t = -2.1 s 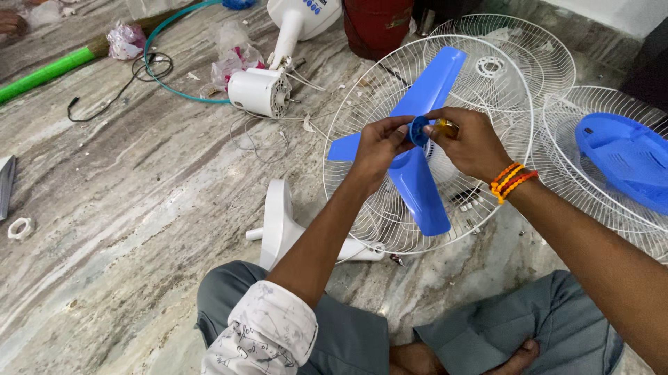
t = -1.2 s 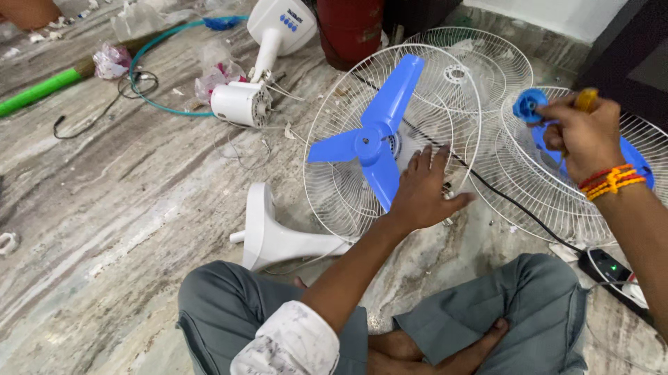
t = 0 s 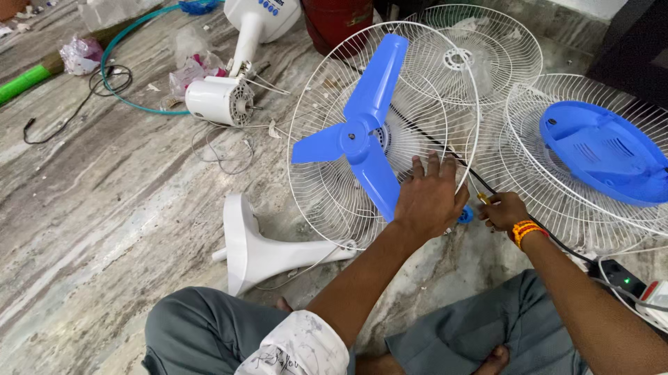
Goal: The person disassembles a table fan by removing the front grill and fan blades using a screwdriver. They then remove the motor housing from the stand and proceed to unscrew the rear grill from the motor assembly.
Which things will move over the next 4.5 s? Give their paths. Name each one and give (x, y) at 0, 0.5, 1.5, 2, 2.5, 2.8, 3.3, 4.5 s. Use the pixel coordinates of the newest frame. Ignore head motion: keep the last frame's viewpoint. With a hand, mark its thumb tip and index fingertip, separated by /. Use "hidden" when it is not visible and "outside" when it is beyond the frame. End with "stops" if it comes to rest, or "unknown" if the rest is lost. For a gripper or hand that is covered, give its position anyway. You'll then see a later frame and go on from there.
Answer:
yellow-handled screwdriver: (483, 197) (475, 205) (483, 213) (488, 219) stops
blue three-blade fan propeller: (355, 139) (355, 139) (360, 128) (358, 130) (357, 131) (353, 130) (351, 131) (465, 62)
white wire rear fan grill: (383, 136) (383, 134) (383, 134) (383, 134) (383, 134) (383, 134) (383, 134) (379, 156)
left hand: (466, 187)/(447, 158) (401, 155)/(390, 147) (379, 136)/(342, 118) (381, 143)/(342, 116) (376, 143)/(339, 121) (376, 140)/(338, 122) (375, 138)/(335, 123) (419, 122)/(409, 96)
right hand: (480, 207)/(484, 208) (484, 212)/(485, 203) (374, 163)/(378, 155) (378, 169)/(374, 166) (378, 168)/(378, 168) (378, 166)/(381, 168) (378, 168)/(381, 170) (489, 127)/(488, 111)

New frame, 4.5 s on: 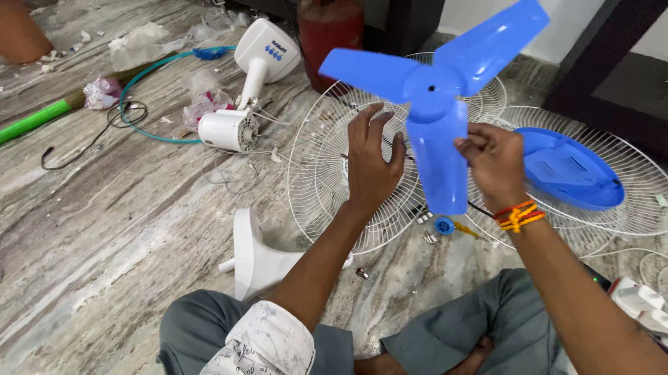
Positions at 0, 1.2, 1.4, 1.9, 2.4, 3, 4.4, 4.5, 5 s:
blue three-blade fan propeller: (433, 92) (540, 168) (539, 167) (535, 153) stops
left hand: (399, 137)/(390, 117) (459, 179)/(447, 162) (459, 177)/(443, 161) (417, 179)/(411, 165) (363, 167)/(352, 145) (366, 175)/(356, 158) (361, 183)/(353, 168) stops
right hand: (457, 143)/(456, 130) (546, 184)/(549, 183) (553, 176)/(561, 176) (433, 124)/(432, 117) (375, 163)/(374, 136) (377, 186)/(368, 147) (370, 186)/(367, 154) stops

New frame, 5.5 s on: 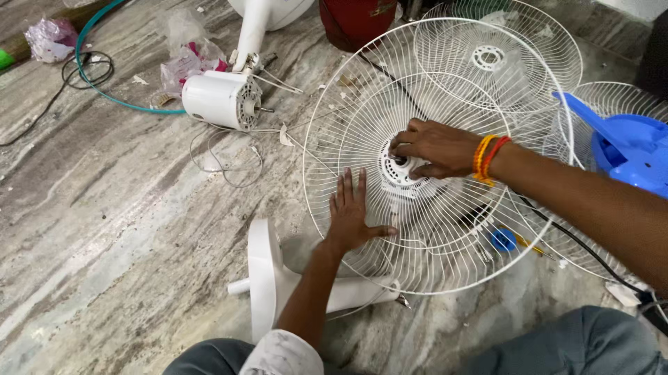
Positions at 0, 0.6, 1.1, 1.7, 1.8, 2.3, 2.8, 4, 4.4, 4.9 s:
white wire rear fan grill: (426, 159) (428, 157) (427, 158) (424, 154) (426, 154) (428, 152) (430, 149) (439, 149) stops
white ribbed fan motor housing: (407, 179) (407, 179) (407, 179) (407, 179) (407, 179) (407, 179) (407, 179) (407, 179) (407, 179) (416, 166)
white plastic grill lock nut: (402, 158) (402, 158) (401, 158) (402, 154) (403, 155) (406, 153) (410, 155) (422, 153) (413, 148) (420, 150)
left hand: (398, 233)/(361, 171) (396, 231)/(358, 172) (394, 230)/(357, 171) (395, 227)/(359, 170) (395, 227)/(360, 169) (398, 226)/(360, 169) (401, 228)/(363, 169) (411, 227)/(368, 169) (398, 212)/(367, 169) (332, 168)/(309, 170)
right hand: (412, 182)/(388, 153) (415, 179)/(388, 150) (402, 179)/(395, 153) (401, 178)/(384, 148) (401, 177)/(389, 151) (402, 176)/(395, 149) (394, 166)/(420, 149) (405, 174)/(427, 156) (405, 170)/(419, 146) (550, 192)/(578, 177)

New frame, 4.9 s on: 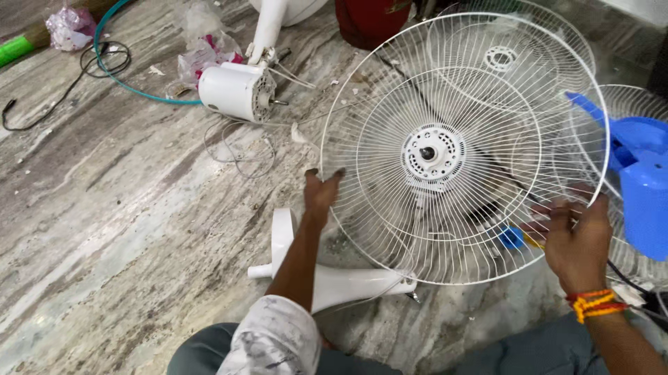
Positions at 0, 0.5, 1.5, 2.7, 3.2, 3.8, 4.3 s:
white wire rear fan grill: (451, 151) (443, 154) (462, 192) (455, 182) stops
white ribbed fan motor housing: (429, 170) (435, 171) (426, 190) (423, 183) (428, 186) stops
white plastic grill lock nut: (429, 153) (429, 153) (450, 184) (450, 183) (455, 186) (454, 181) (456, 187)
left hand: (345, 171)/(322, 172) (335, 180)/(322, 180) (380, 255)/(366, 228) (386, 249)/(372, 230) stops
right hand: (560, 197)/(588, 183) (553, 170)/(575, 176) (439, 183)/(448, 183) (443, 198)/(455, 173) (456, 203)/(467, 178) (441, 188)/(462, 187) (459, 204)/(448, 185)

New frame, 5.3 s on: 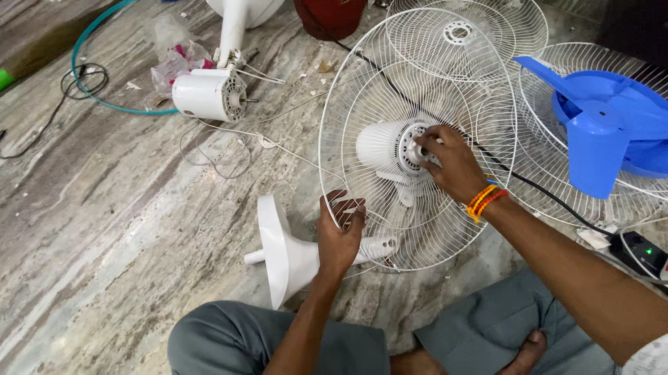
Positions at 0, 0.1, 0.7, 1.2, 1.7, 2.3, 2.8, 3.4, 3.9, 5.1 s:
left hand: (361, 208)/(346, 194) (361, 205)/(339, 188) (356, 108)/(349, 45) (338, 110)/(351, 45) (340, 110)/(350, 43) (336, 110)/(350, 44) (337, 113)/(351, 45) stops
right hand: (422, 165)/(418, 141) (423, 166)/(415, 144) (410, 156)/(430, 149) (424, 170)/(413, 149) (410, 151)/(432, 165) (421, 168)/(424, 144) (412, 156)/(433, 155) (411, 155)/(428, 161) (422, 172)/(429, 144) (410, 164)/(430, 161)

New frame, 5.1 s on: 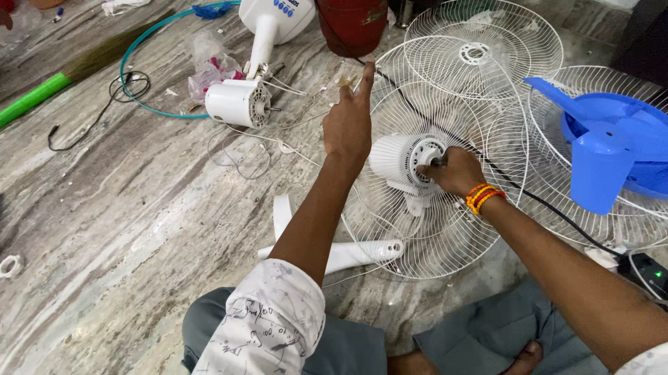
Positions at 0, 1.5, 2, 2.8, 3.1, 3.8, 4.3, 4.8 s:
right hand: (419, 173)/(439, 172) (434, 181)/(438, 157) (418, 171)/(445, 169) (426, 181)/(439, 154) (420, 171)/(446, 171) (441, 181)/(429, 154) (419, 169)/(446, 169) (447, 176)/(433, 157)

